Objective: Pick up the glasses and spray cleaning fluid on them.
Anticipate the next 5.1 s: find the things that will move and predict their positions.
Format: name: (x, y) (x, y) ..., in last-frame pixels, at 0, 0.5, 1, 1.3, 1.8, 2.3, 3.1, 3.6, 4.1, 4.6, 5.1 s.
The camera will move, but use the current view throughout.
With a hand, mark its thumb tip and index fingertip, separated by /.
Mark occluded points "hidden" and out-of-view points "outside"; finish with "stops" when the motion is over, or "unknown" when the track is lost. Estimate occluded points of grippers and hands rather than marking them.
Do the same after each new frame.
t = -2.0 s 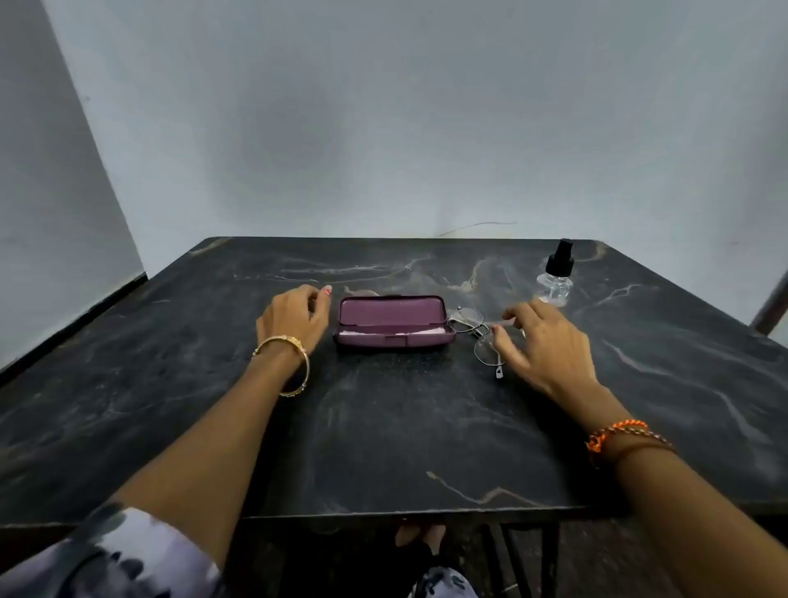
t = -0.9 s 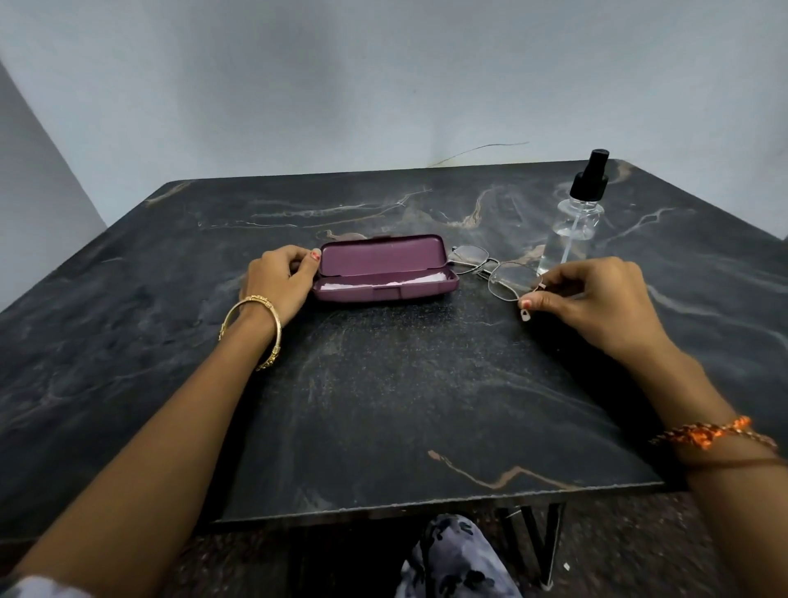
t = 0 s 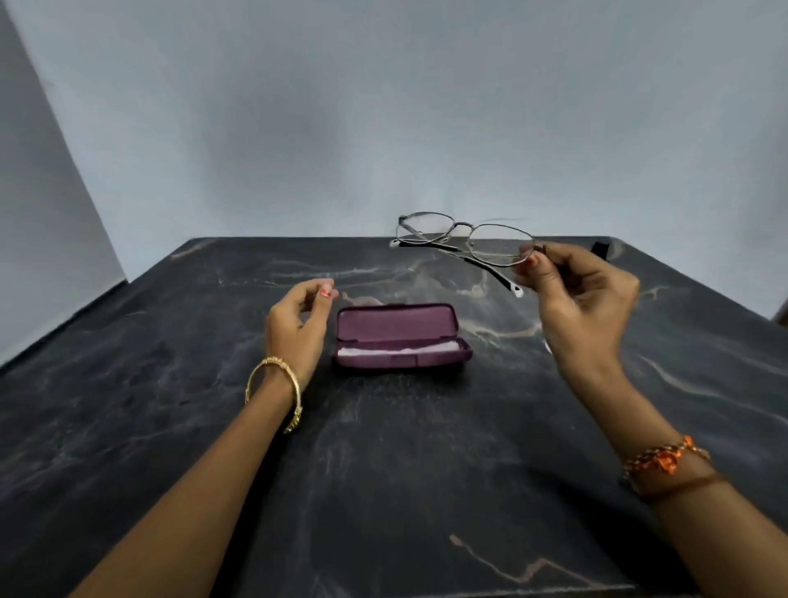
metal-framed glasses: (464, 238) (393, 259) (408, 248) (449, 218) (455, 226) (461, 241) (477, 230) (461, 236) (494, 212) (517, 235) (512, 239)
clear spray bottle with black nozzle: (597, 259) (597, 259) (597, 259) (597, 259) (597, 259) (597, 259) (597, 259) (597, 259) (595, 278) (550, 268) (541, 276)
left hand: (325, 287)/(333, 278) (319, 264)/(334, 256) (329, 240)/(342, 236) (379, 190)/(387, 187) (383, 205)/(390, 200) (396, 225)/(408, 219) (412, 246)/(424, 236) (404, 248)/(415, 237) (439, 214)/(451, 207) (470, 225)/(480, 220) (472, 229)/(482, 225)
right hand: (526, 251)/(527, 229) (451, 260)/(447, 249) (469, 249)/(468, 234) (503, 236)/(502, 219) (521, 229)/(521, 213) (525, 234)/(524, 222) (533, 267)/(559, 190) (546, 278)/(595, 228) (543, 286)/(590, 223) (514, 281)/(530, 220) (513, 281)/(525, 224)

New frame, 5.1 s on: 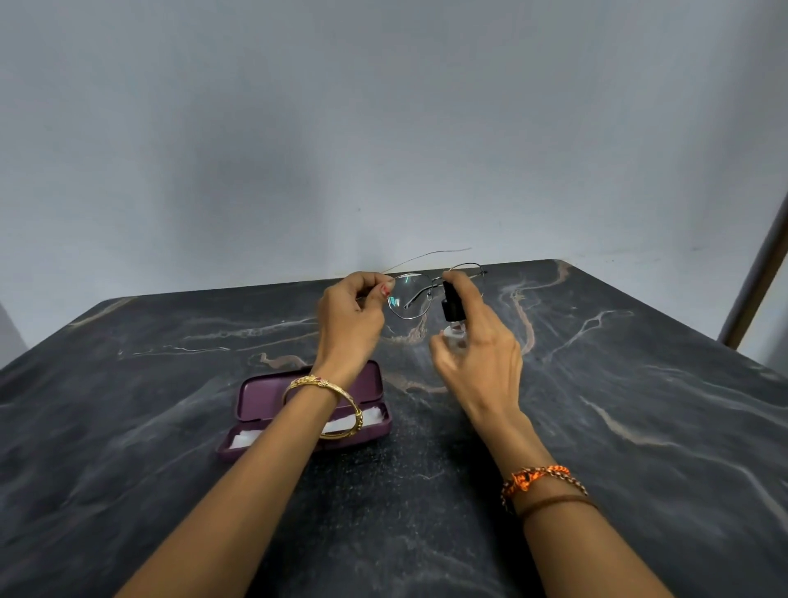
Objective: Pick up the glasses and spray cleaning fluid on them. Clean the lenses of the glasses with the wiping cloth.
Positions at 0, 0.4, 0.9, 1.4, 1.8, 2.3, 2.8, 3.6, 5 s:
metal-framed glasses: (431, 290) (436, 289) (443, 283) (428, 276) (424, 276) (359, 252) (221, 289) (205, 304) (264, 318)
clear spray bottle with black nozzle: (456, 337) (463, 325) (477, 322) (501, 328) (484, 336) (487, 348) stops
white wiping cloth: (339, 424) (339, 424) (339, 424) (339, 424) (339, 424) (339, 424) (339, 424) (333, 420) (387, 324)
left hand: (388, 281)/(397, 277) (391, 278)/(401, 277) (391, 272)/(401, 270) (378, 270)/(385, 272) (363, 266)/(374, 260) (295, 259)/(305, 253) (136, 309)/(153, 302) (126, 329)/(138, 323) (188, 328)/(192, 326)
right hand: (440, 335)/(445, 271) (447, 326)/(459, 255) (460, 319)/(482, 249) (485, 320)/(510, 262) (463, 325)/(517, 264) (451, 317)/(521, 273) (342, 384)/(344, 373) (350, 411)/(356, 411) (384, 312)/(356, 313)

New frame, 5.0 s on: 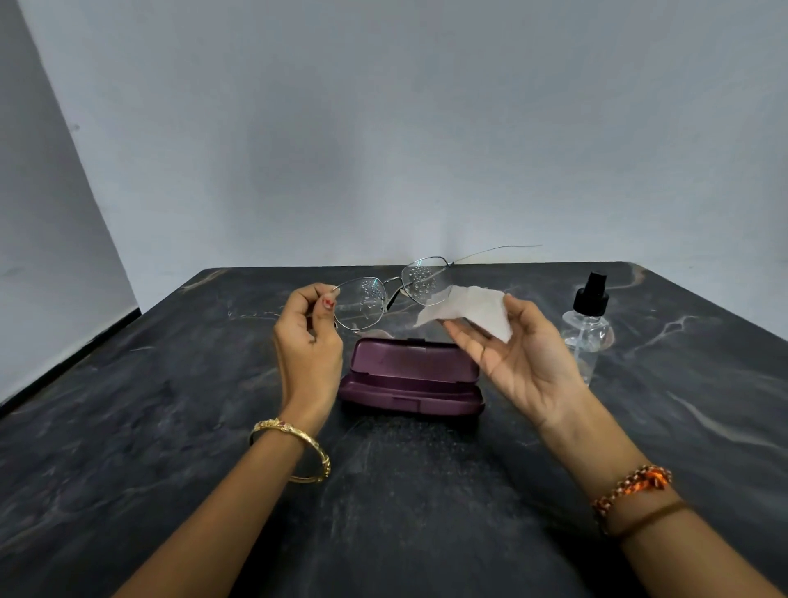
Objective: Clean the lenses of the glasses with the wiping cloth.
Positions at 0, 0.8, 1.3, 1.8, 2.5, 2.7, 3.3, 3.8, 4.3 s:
metal-framed glasses: (393, 289) (417, 299) (439, 313) (447, 319) (460, 326) (451, 321) (474, 327) (451, 313) (468, 329)
white wiping cloth: (469, 309) (480, 312) (478, 300) (482, 303) (495, 307) (483, 312) (511, 300) (488, 309) (498, 310)
left hand: (328, 292)/(339, 289) (349, 303)/(359, 297) (381, 316)/(394, 305) (388, 319)/(404, 310) (403, 325)/(414, 317) (388, 317)/(400, 308) (408, 321)/(420, 313) (382, 309)/(397, 299) (410, 323)/(416, 317)
right hand: (492, 293)/(467, 292) (479, 304)/(483, 292) (491, 297)/(491, 289) (488, 296)/(484, 287) (494, 296)/(499, 290) (472, 314)/(478, 293) (516, 283)/(510, 298) (490, 310)/(482, 297) (501, 299)/(491, 305)

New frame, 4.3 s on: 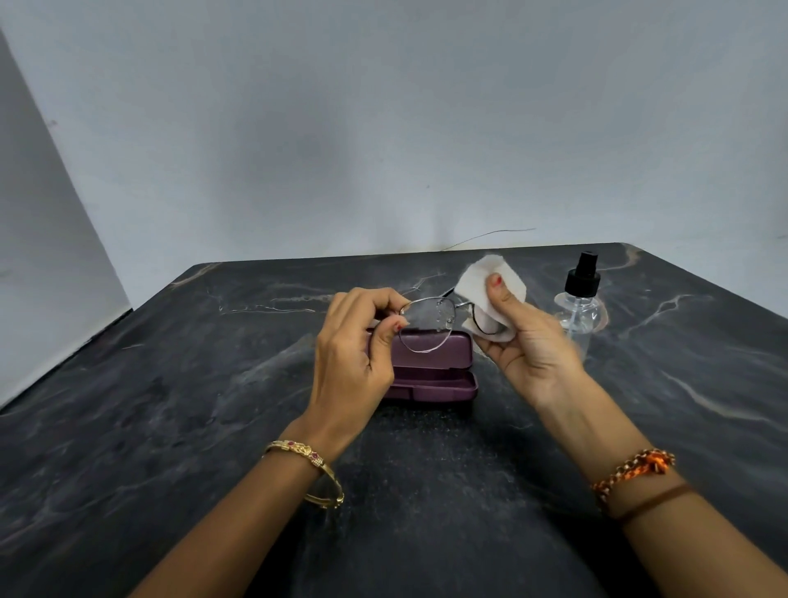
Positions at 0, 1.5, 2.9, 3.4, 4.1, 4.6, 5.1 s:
metal-framed glasses: (457, 314) (445, 299) (450, 304) (460, 309) (455, 301) (454, 300) (470, 312)
white wiping cloth: (490, 295) (494, 302) (493, 296) (498, 300) (498, 298) (496, 307) (510, 290)
left hand: (397, 310)/(403, 304) (377, 298)/(392, 289) (377, 304)/(386, 295) (399, 320)/(404, 311) (384, 307)/(391, 300) (385, 303)/(389, 294) (408, 314)/(409, 308)
right hand: (490, 283)/(481, 289) (483, 295)/(488, 277) (489, 290)/(480, 276) (487, 294)/(485, 275) (485, 289)/(492, 275) (486, 309)/(479, 278) (503, 279)/(493, 270)

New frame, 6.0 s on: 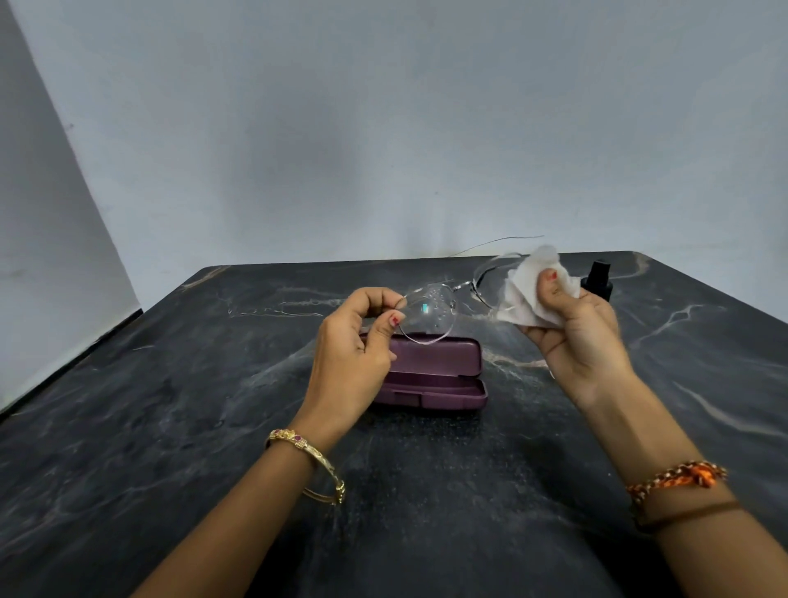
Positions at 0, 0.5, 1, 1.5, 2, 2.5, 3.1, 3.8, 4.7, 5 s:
metal-framed glasses: (464, 296) (432, 259) (449, 277) (471, 293) (480, 296) (478, 286) (477, 307) (489, 303) (493, 303) (493, 294)
white wiping cloth: (537, 290) (496, 308) (466, 320) (456, 325) (455, 326) (458, 320) (444, 330) (453, 324) (452, 330) (459, 333)
left hand: (397, 307)/(408, 302) (388, 305)/(395, 298) (402, 319)/(408, 312) (417, 329)/(427, 316) (416, 326)/(424, 311) (410, 320)/(419, 304) (404, 316)/(418, 303) (413, 322)/(424, 305) stops
right hand: (537, 271)/(529, 273) (518, 285)/(499, 281) (496, 298)/(461, 287) (448, 314)/(435, 297) (450, 316)/(429, 299) (455, 320)/(437, 300) (439, 323)/(418, 313) (445, 323)/(429, 291) (439, 335)/(424, 312) (447, 339)/(447, 307)

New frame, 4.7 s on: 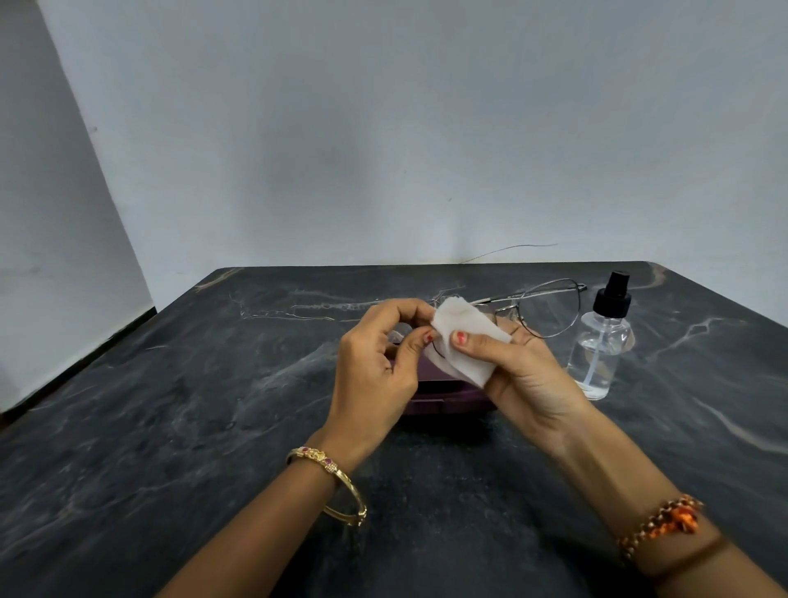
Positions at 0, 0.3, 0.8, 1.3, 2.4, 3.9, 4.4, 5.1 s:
metal-framed glasses: (510, 313) (510, 304) (521, 313) (513, 306) (523, 302) (518, 303) (516, 303) (509, 300)
white wiping cloth: (467, 339) (474, 342) (476, 340) (476, 331) (485, 323) (487, 337) (474, 345) (465, 343)
left hand: (430, 327)/(443, 311) (432, 328)/(445, 313) (436, 335)/(453, 321) (431, 325)/(443, 313) (446, 332)/(455, 317) (446, 330)/(460, 313) (440, 330)/(454, 310) (430, 327)/(446, 308)
right hand: (454, 343)/(438, 320) (462, 348)/(462, 316) (465, 353)/(465, 307) (474, 348)/(471, 304) (484, 321)/(464, 312) (486, 335)/(472, 330) (451, 353)/(463, 327) (446, 343)/(457, 332)

